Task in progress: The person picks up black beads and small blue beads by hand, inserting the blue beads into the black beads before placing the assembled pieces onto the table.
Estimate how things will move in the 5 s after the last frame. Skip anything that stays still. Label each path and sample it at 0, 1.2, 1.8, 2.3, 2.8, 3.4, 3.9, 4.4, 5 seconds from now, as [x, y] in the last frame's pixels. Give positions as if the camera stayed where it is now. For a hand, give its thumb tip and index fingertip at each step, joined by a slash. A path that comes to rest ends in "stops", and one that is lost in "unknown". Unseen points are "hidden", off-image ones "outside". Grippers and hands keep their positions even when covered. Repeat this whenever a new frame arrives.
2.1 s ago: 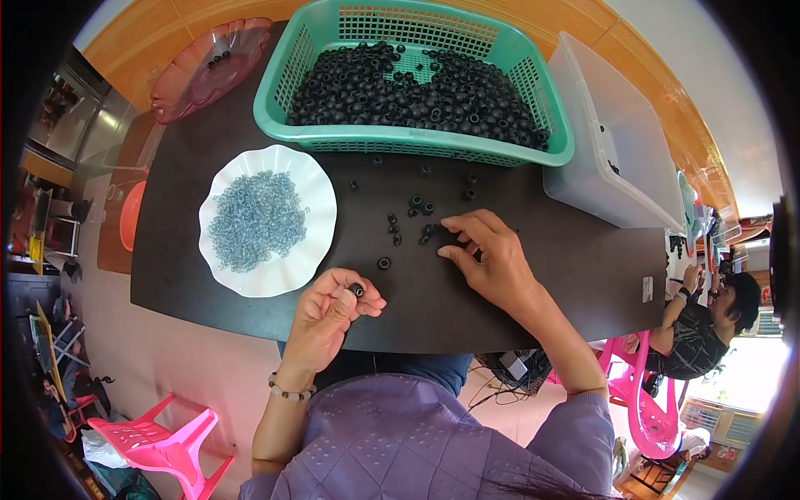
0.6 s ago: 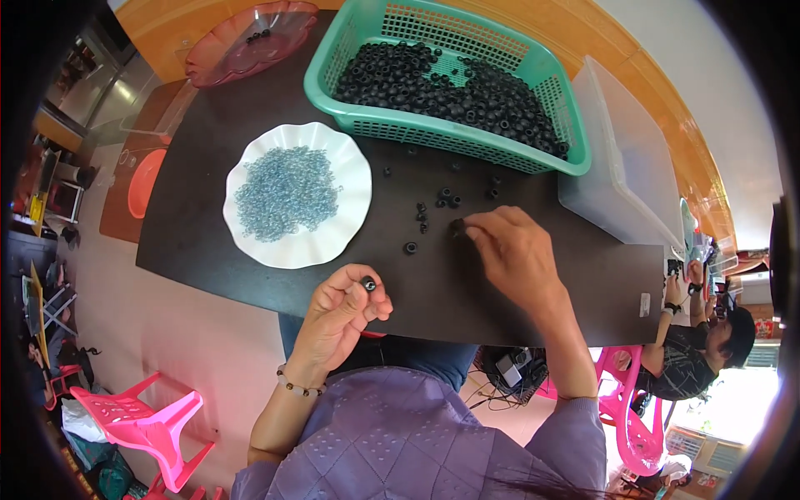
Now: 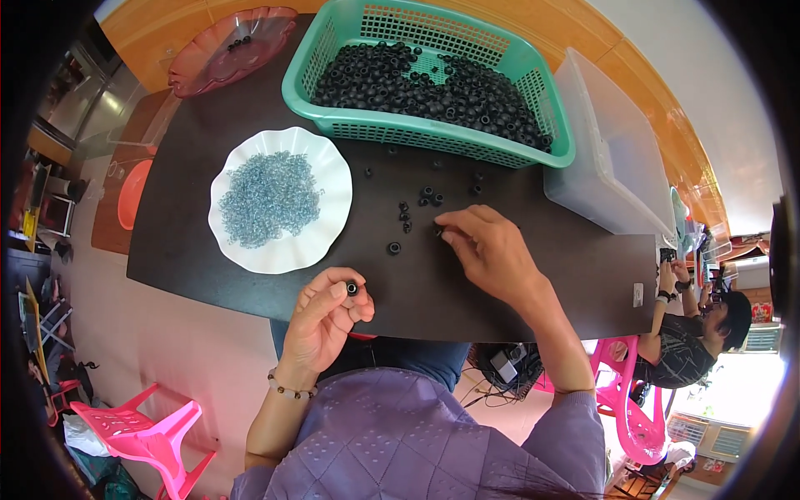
black bead: [351, 289] hidden [357, 288] [359, 286] [358, 285] [357, 283] [356, 284] [373, 293] [387, 304]
small black insert: [406, 227] [406, 227] [406, 227] [406, 227] [409, 227] [444, 219] [444, 232] [408, 286] [403, 306]
right hand: [454, 236]/[449, 223] [414, 165]/[406, 152] [407, 184]/[403, 175] [432, 224]/[424, 216] [425, 227]/[416, 219] [453, 216]/[433, 213] [454, 234]/[434, 219] [419, 296]/[419, 279] [414, 313]/[414, 300]

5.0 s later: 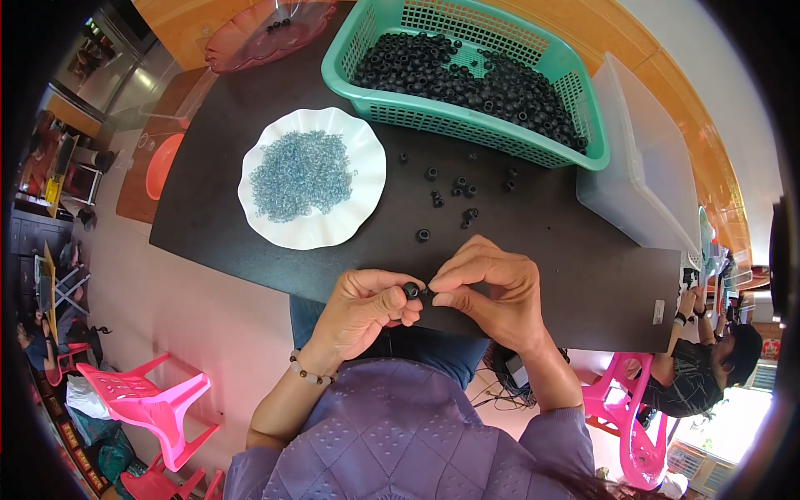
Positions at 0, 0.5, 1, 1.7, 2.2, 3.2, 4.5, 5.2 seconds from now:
black bead: [411, 290] [413, 288] [415, 288] [418, 294] [420, 305] [420, 311] hidden hidden
left hand: [393, 288]/[414, 284] [397, 289]/[416, 281] [396, 289]/[417, 283] [406, 294]/[418, 285] [409, 305]/[430, 288] [409, 311]/[424, 304] [403, 259]/[412, 273] [412, 262]/[426, 260]
right hand: [438, 302]/[439, 287] [433, 300]/[436, 284] [433, 298]/[437, 285] [433, 305]/[434, 286] [429, 328]/[405, 293] [419, 331]/[403, 294] [542, 103]/[536, 81] [481, 192]/[472, 173]

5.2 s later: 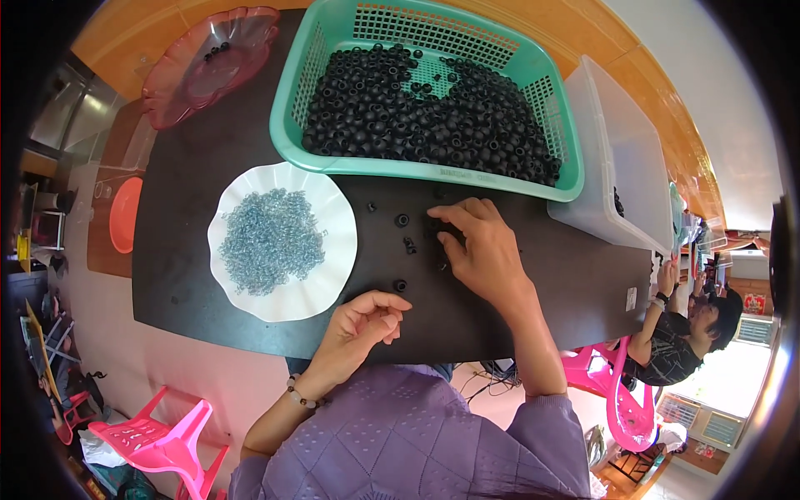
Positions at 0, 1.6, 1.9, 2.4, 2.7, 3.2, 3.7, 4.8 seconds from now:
black bead: [432, 224] [417, 328] [405, 329] [361, 335] [359, 341] [359, 349] [350, 337] [360, 332]
small translucent blue bead: hidden hidden hidden hidden hidden hidden [348, 224] [364, 346]
left hand: [394, 314]/[406, 308] [406, 339]/[417, 314] [401, 338]/[411, 319] [353, 334]/[365, 337] [347, 340]/[365, 340] [350, 350]/[367, 344] [340, 343]/[357, 333] [347, 338]/[365, 327]
right hand: [453, 230]/[443, 212] [434, 321]/[428, 316] [421, 317]/[417, 314] [419, 258]/[418, 248] [368, 347]/[350, 323] [374, 340]/[359, 324] [361, 224]/[356, 216] [388, 341]/[370, 340]

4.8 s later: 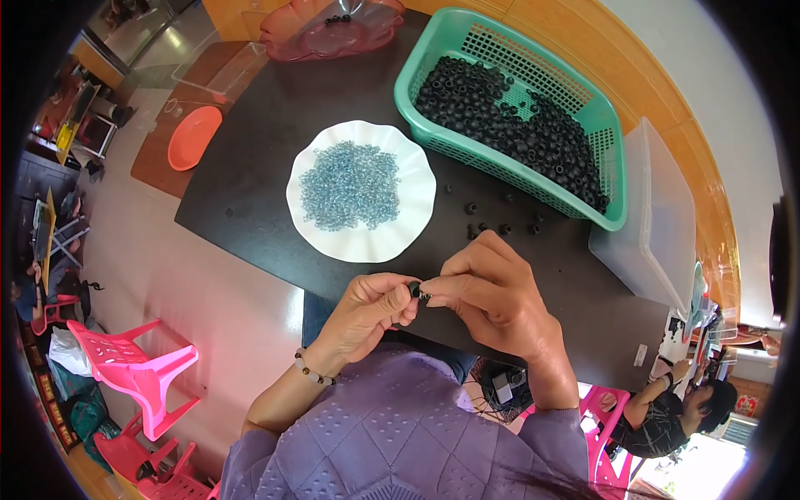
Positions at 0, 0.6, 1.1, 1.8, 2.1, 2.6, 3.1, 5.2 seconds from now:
black bead: [414, 289] [429, 305] [431, 305] [434, 304] [419, 290] [421, 290] [441, 300] [454, 323]
small black insert: [482, 226] [482, 226] [482, 226] [482, 226] [482, 226] [486, 222] [477, 303] [464, 326]
left hand: [402, 288]/[420, 286] [419, 305]/[430, 303] [431, 343]/[444, 339] [423, 304]/[440, 303] [413, 292]/[432, 286] [414, 293]/[431, 284] [432, 301]/[447, 297] [441, 326]/[455, 318]
right hand: [444, 298]/[433, 286] [452, 312]/[450, 300] [447, 347]/[441, 334] [491, 231]/[490, 221] [502, 223]/[497, 215] [495, 227]/[487, 215] [479, 310]/[480, 290] [465, 348]/[446, 311]

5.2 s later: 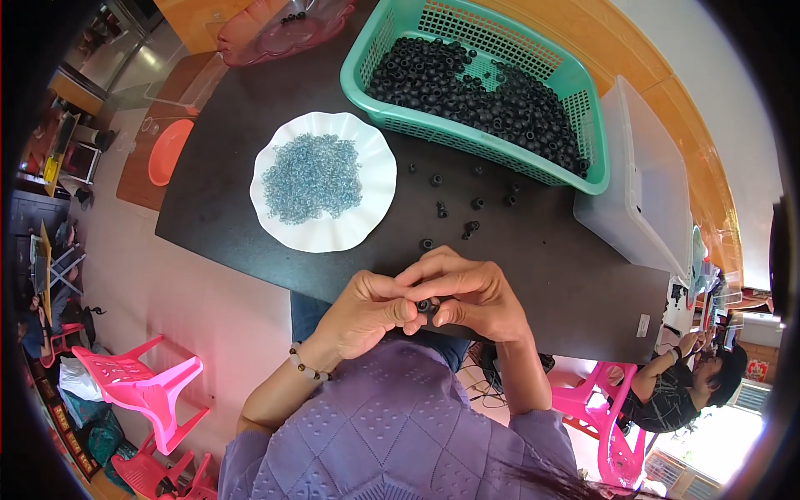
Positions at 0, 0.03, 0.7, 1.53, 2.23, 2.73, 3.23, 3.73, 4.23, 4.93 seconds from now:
black bead: [424, 305] [424, 305] [427, 316] [598, 213] [525, 275] [451, 289] [435, 276] [438, 289] [438, 293] [449, 294]
left hand: [410, 310]/[426, 301] [406, 307]/[425, 299] [416, 321]/[428, 307] [398, 261]/[419, 278] [404, 262]/[424, 275] [433, 281]/[445, 287] [416, 277]/[430, 271] [423, 288]/[436, 286] [420, 289]/[432, 289] [429, 290]/[442, 293]
right hand: [436, 331]/[413, 293] [435, 329]/[413, 293] [428, 327]/[416, 305] [613, 232]/[588, 184] [529, 300]/[509, 254] [456, 319]/[439, 272] [457, 286]/[452, 284] [452, 288]/[451, 295] [478, 279]/[447, 269] [464, 299]/[435, 280]

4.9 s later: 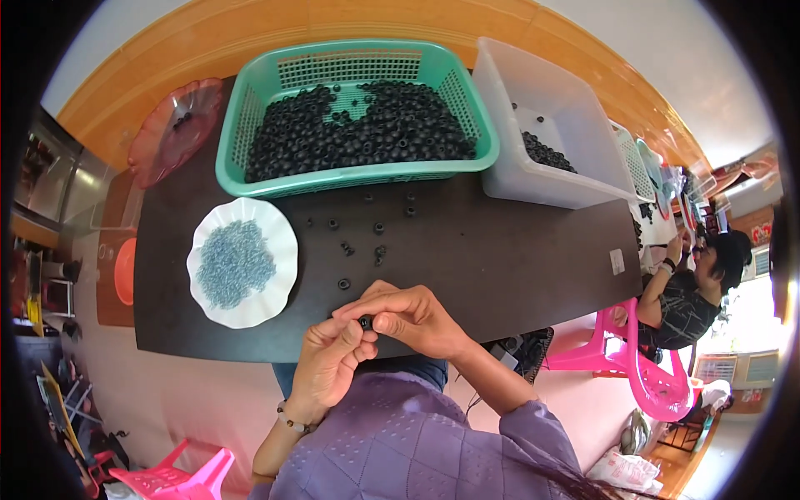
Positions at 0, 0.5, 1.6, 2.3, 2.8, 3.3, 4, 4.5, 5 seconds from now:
black bead: [366, 322] [572, 129] hidden hidden hidden hidden hidden hidden hidden
black bead: [380, 250] [380, 250] [380, 255] [343, 310] [337, 314] [331, 315] [322, 310] hidden hidden
left hand: [350, 325]/[364, 324] [344, 309]/[348, 298] [345, 305]/[354, 300] [324, 307]/[347, 312] [326, 314]/[345, 303] [332, 323]/[340, 304] [320, 315]/[332, 303] [270, 317]/[302, 315] [281, 316]/[308, 317]
right hand: [374, 325]/[348, 315] [568, 132]/[564, 111] [392, 265]/[380, 250] [358, 320]/[341, 293] [355, 317]/[344, 307] [363, 309]/[340, 314] [339, 308]/[327, 308] [211, 151]/[219, 155] [200, 105]/[206, 106]

